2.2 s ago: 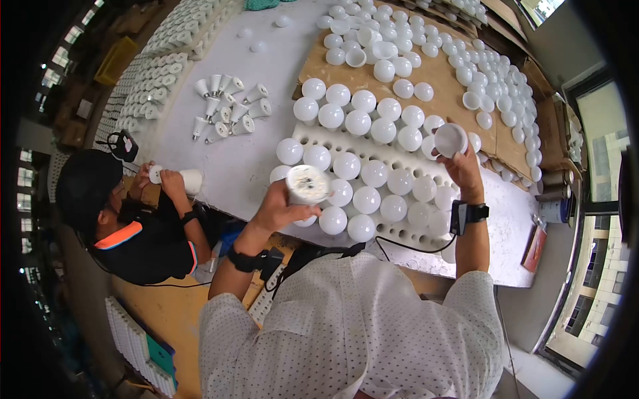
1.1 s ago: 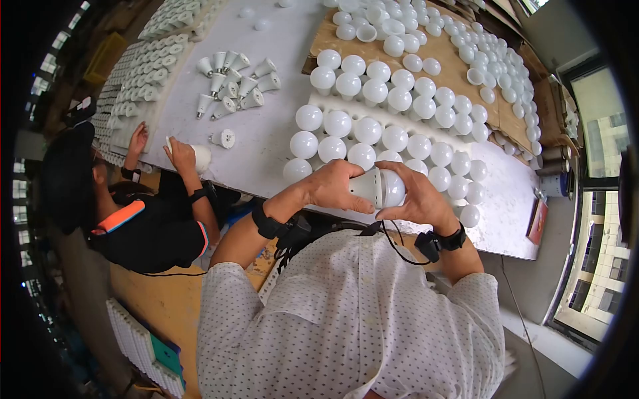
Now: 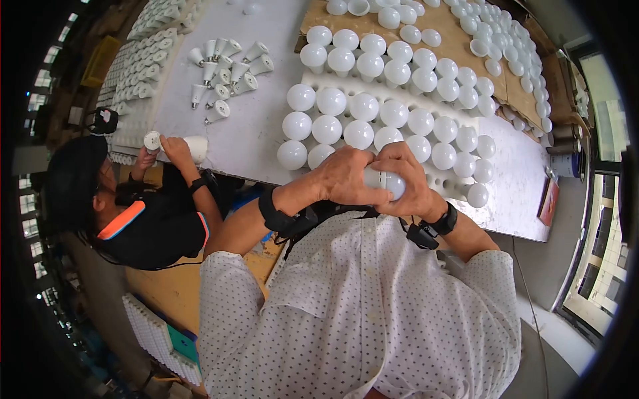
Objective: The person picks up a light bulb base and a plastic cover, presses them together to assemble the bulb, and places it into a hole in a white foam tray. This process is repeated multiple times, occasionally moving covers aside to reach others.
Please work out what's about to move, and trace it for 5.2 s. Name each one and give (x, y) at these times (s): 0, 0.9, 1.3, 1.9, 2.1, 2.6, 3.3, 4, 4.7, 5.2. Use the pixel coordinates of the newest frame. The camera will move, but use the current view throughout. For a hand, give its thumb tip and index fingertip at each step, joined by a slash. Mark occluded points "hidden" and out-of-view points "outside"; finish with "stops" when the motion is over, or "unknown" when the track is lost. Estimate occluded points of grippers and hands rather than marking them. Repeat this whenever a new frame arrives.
white bulb base: (373, 180) (417, 171) hidden hidden hidden hidden hidden hidden hidden hidden
white plastic dome cover: (394, 186) (430, 176) (415, 178) stops
white bulb base: (220, 111) (220, 111) (216, 107) (230, 124) (225, 141) (293, 105) (369, 144) (354, 163) (364, 169) (460, 172)
white plastic dome cover: (410, 34) (410, 34) (410, 34) (410, 34) (409, 33) (453, 56) (419, 143) (381, 169) (384, 183) (475, 189)
left hand: (381, 196)/(372, 171) (307, 107)/(314, 100) (212, 117)/(207, 107) (236, 134)/(225, 130) (241, 146)/(234, 141) (294, 131)/(304, 115) (373, 168)/(384, 156) (369, 178)/(368, 160) (379, 181)/(371, 178) (374, 141)/(373, 130)
right hand: (381, 192)/(378, 164) (422, 181)/(430, 156) (421, 177)/(427, 150) (420, 40)/(423, 26) (407, 42)/(410, 23) (451, 64)/(450, 42) (429, 166)/(409, 117) (372, 188)/(364, 144) (368, 189)/(367, 166) (453, 191)/(473, 169)

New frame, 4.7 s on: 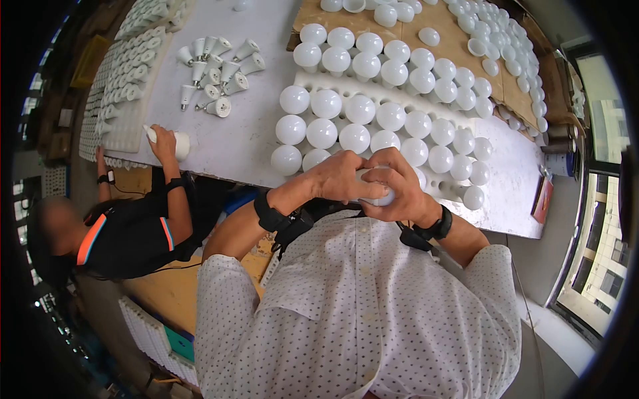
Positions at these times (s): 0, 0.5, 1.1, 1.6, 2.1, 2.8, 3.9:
white bulb base: (363, 181) (461, 179) hidden hidden hidden hidden hidden
white plastic dome cover: (382, 192) (473, 195) (435, 186) stops
white bulb base: (219, 107) (219, 107) (219, 107) (219, 107) (239, 110) (366, 142) (366, 178)
white plastic dome cover: (428, 37) (428, 37) (428, 37) (429, 37) (455, 47) (420, 135) (390, 178)
left hand: (378, 191)/(369, 186) (373, 149)/(371, 137) (308, 113)/(309, 108) (211, 123)/(206, 104) (241, 122)/(232, 110) (376, 167)/(382, 152) (374, 201)/(366, 177)
right hand: (367, 198)/(367, 176) (451, 197)/(472, 176) (456, 101)/(460, 82) (426, 43)/(431, 27) (462, 50)/(458, 38) (443, 146)/(410, 110) (375, 207)/(373, 152)

